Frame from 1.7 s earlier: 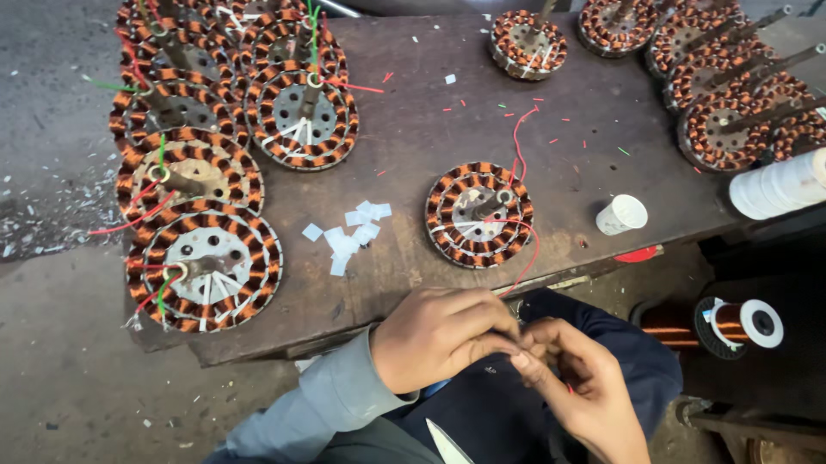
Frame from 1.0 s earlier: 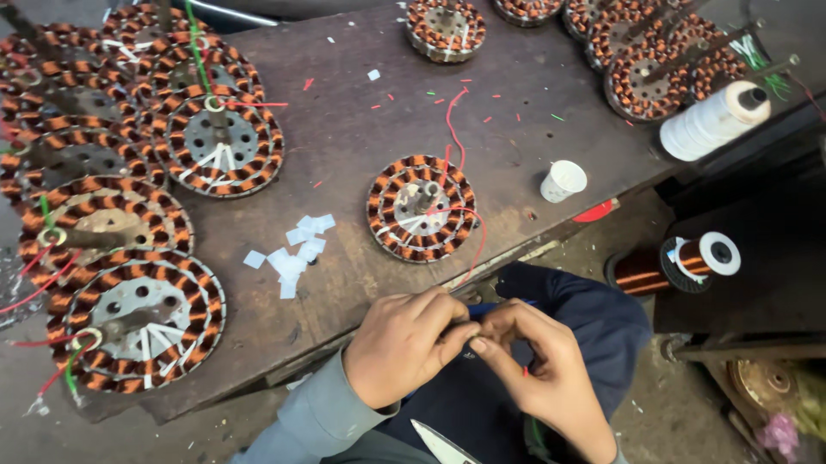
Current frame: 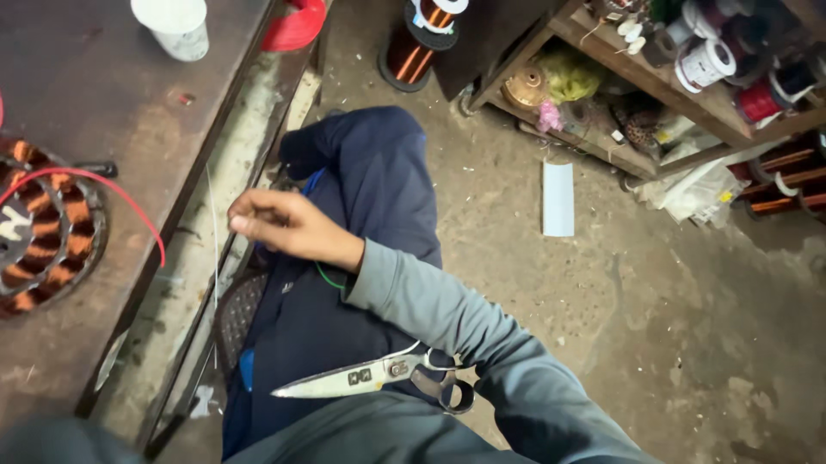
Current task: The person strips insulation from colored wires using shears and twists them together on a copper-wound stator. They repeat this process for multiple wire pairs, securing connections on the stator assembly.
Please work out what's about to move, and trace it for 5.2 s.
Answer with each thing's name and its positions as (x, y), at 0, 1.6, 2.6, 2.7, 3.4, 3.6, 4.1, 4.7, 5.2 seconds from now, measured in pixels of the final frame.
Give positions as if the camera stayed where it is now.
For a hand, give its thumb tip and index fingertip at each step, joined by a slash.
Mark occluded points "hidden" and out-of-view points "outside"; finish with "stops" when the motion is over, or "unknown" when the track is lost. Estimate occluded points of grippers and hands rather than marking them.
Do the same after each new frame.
short green wire: (328, 277) (324, 265) (286, 285) (274, 293) outside outside hidden hidden hidden
white insulating sleeve: hidden hidden hidden hidden (57, 315) (55, 313) (22, 322) hidden hidden
right hand: (240, 223)/(234, 221) (236, 225)/(239, 225) (223, 227)/(221, 214) (213, 229)/(216, 218) (16, 315)/(7, 308) (18, 313)/(8, 307) (0, 327)/outside (14, 309)/outside outside

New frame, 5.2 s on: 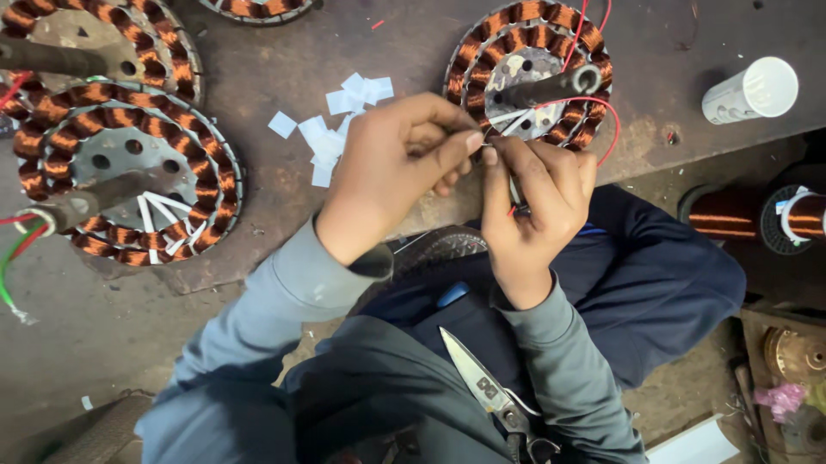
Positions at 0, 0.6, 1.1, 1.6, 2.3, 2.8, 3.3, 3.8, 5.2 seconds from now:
left hand: (473, 145)/(472, 137) (494, 152)/(501, 129) (498, 166)/(496, 140) (491, 192)/(492, 165) (494, 168)/(494, 146) (491, 175)/(491, 158) (481, 174)/(490, 151) (477, 138)/(460, 152) (482, 169)/(481, 146)
right hand: (490, 151)/(501, 140) (495, 159)/(510, 144) (497, 163)/(512, 146) (500, 170)/(514, 150) (497, 176)/(509, 155) (495, 178)/(508, 153) (490, 169)/(504, 154) (492, 165)/(506, 150) (560, 349)/(582, 325)

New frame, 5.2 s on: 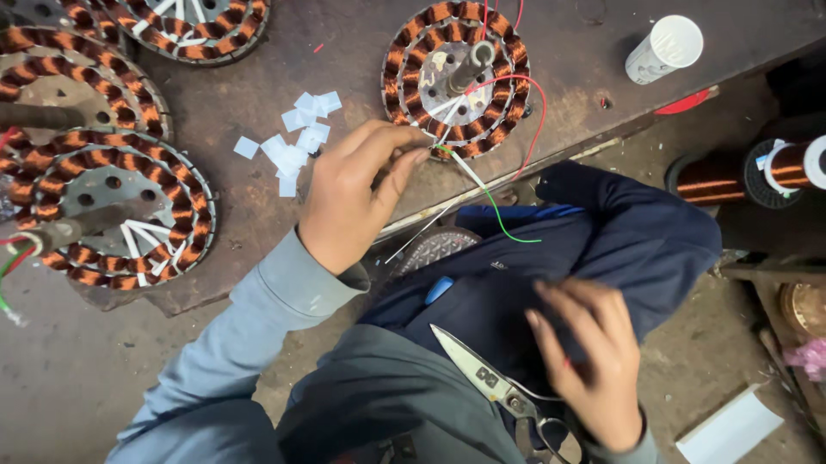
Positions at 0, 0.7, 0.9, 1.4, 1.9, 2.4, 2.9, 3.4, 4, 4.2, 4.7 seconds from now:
large metal shears: (505, 393) (508, 399) (509, 400) (517, 385) (566, 273) outside outside outside outside outside outside
short green wire: (493, 205) (485, 186) (481, 188) (450, 201) stops
copper-wound stator with red leads: (454, 80) (452, 86) (452, 87) (423, 78) stops
left hand: (420, 157)/(417, 139) (415, 118)/(392, 125) (396, 117)/(383, 125) (220, 6)/outside outside outside outside outside outside outside outside
right hand: (533, 315)/(546, 287) (527, 437)/(536, 420) (536, 425)/(544, 417) (550, 416)/(562, 413) (542, 333)/(573, 311) (424, 156)/(533, 75) (344, 78)/outside outside (349, 34)/outside outside (410, 14)/outside

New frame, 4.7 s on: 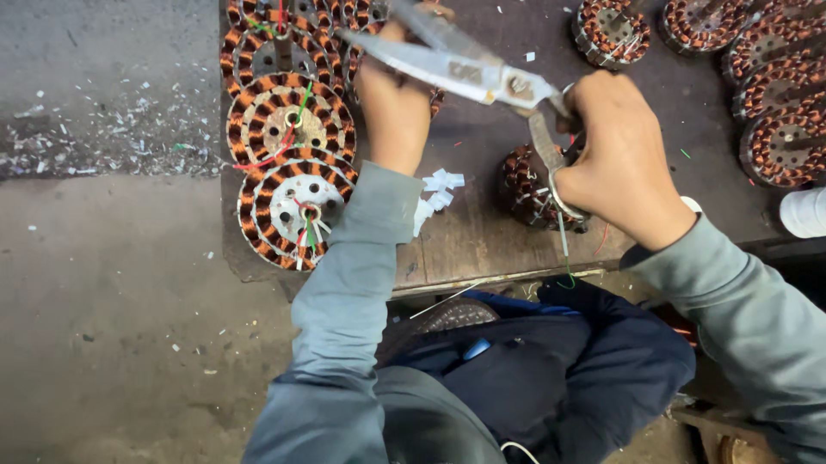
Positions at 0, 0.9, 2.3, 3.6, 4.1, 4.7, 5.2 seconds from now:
large metal shears: (503, 82) (507, 58) (552, 456) (524, 399) (507, 394) outside (501, 442)
short green wire: (568, 268) (568, 268) (568, 268) (545, 268) stops
left hand: (442, 33)/(436, 18) (447, 55)/(447, 57) (525, 140)/(517, 132) (506, 240)/(504, 229) stops
right hand: (553, 153)/(580, 123) (562, 127)/(586, 104) outside/(598, 462) (505, 461)/(525, 458) (486, 453)/(520, 445) outside outside

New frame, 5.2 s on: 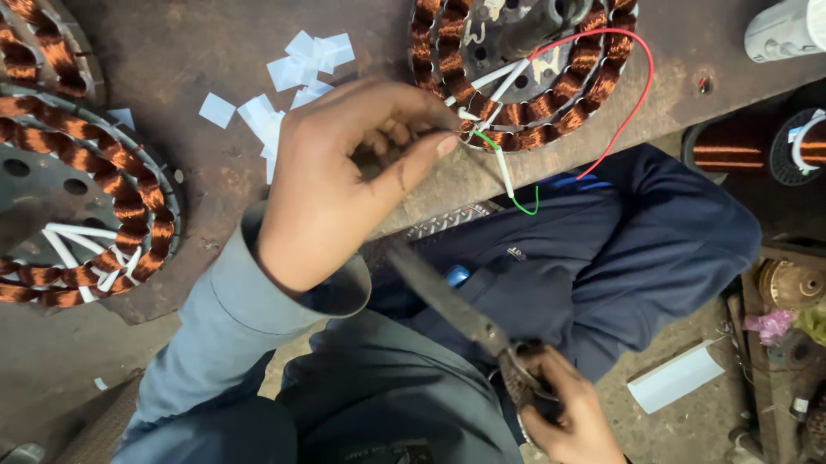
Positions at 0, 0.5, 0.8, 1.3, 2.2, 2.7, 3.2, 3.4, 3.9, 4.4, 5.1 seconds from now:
large metal shears: (484, 331) (458, 359) (458, 359) (458, 359) (458, 359) (458, 359) (458, 359) (458, 359) (458, 359) (485, 294) (511, 352)
short green wire: (512, 198) (518, 208) hidden hidden hidden hidden (509, 238) (504, 232) (490, 213) (474, 224) (515, 179)
left hand: (447, 143)/(442, 115) (448, 143)/(447, 116) (445, 137)/(440, 106) (454, 132)/(450, 103) (478, 153)/(472, 131) (471, 159)/(465, 134) (457, 169)/(467, 127) (465, 152)/(460, 114) (466, 104)/(459, 72) (397, 66)/(387, 50) (470, 119)/(466, 83)
right hand: (529, 406)/(531, 364) (533, 364)/(533, 322) (480, 138)/(504, 118) (471, 156)/(482, 143) (478, 156)/(493, 142) (480, 156)/(492, 145) (483, 159)/(499, 146) (490, 164)/(509, 139) (483, 283)/(480, 253) (536, 320)/(528, 292) (517, 412)/(531, 398)

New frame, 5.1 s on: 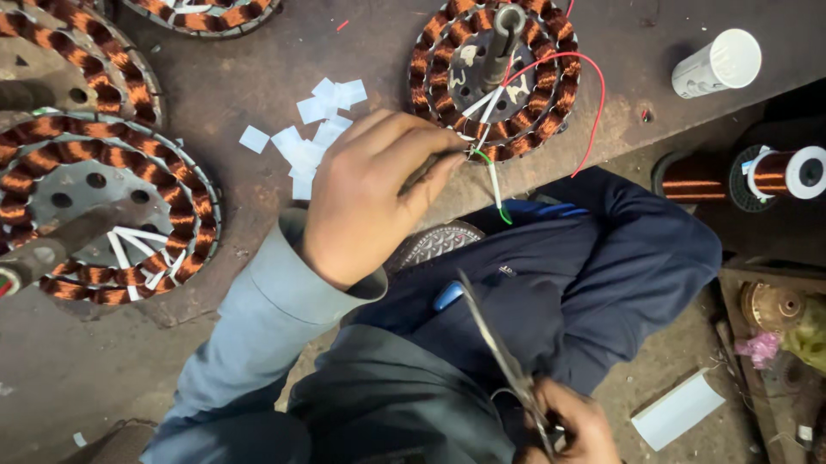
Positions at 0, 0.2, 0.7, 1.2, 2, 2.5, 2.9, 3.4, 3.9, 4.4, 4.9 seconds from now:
large metal shears: (516, 378) (493, 347) (500, 307) (494, 301) (477, 382) stops
short green wire: (498, 206) (501, 200) (499, 196) (501, 199) (520, 219) (511, 149) (510, 144) (507, 148) (500, 156) (533, 165) (566, 173)
white insulating sleeve: (496, 186) (496, 186) (496, 186) (496, 186) (496, 186) (516, 164) (554, 164) (557, 153) (536, 165) (526, 167) (528, 154)
left hand: (461, 163)/(456, 137) (453, 161)/(447, 138) (446, 165)/(444, 146) (451, 170)/(449, 149) (482, 158)/(474, 142) (485, 154)/(476, 137) (474, 153)/(492, 128) (475, 161)/(487, 134) (484, 162)/(491, 137) (487, 161)/(487, 133) (475, 146)/(496, 119)
right hand: (527, 438)/(539, 423) (488, 425)/(515, 391) (472, 378)/(506, 359) (463, 354)/(506, 356) (531, 364)/(545, 329) (514, 179)/(529, 175) (546, 168)/(558, 157) (550, 162)/(557, 144) (534, 175)/(539, 153) (522, 173)/(525, 150) (528, 163)/(551, 156)

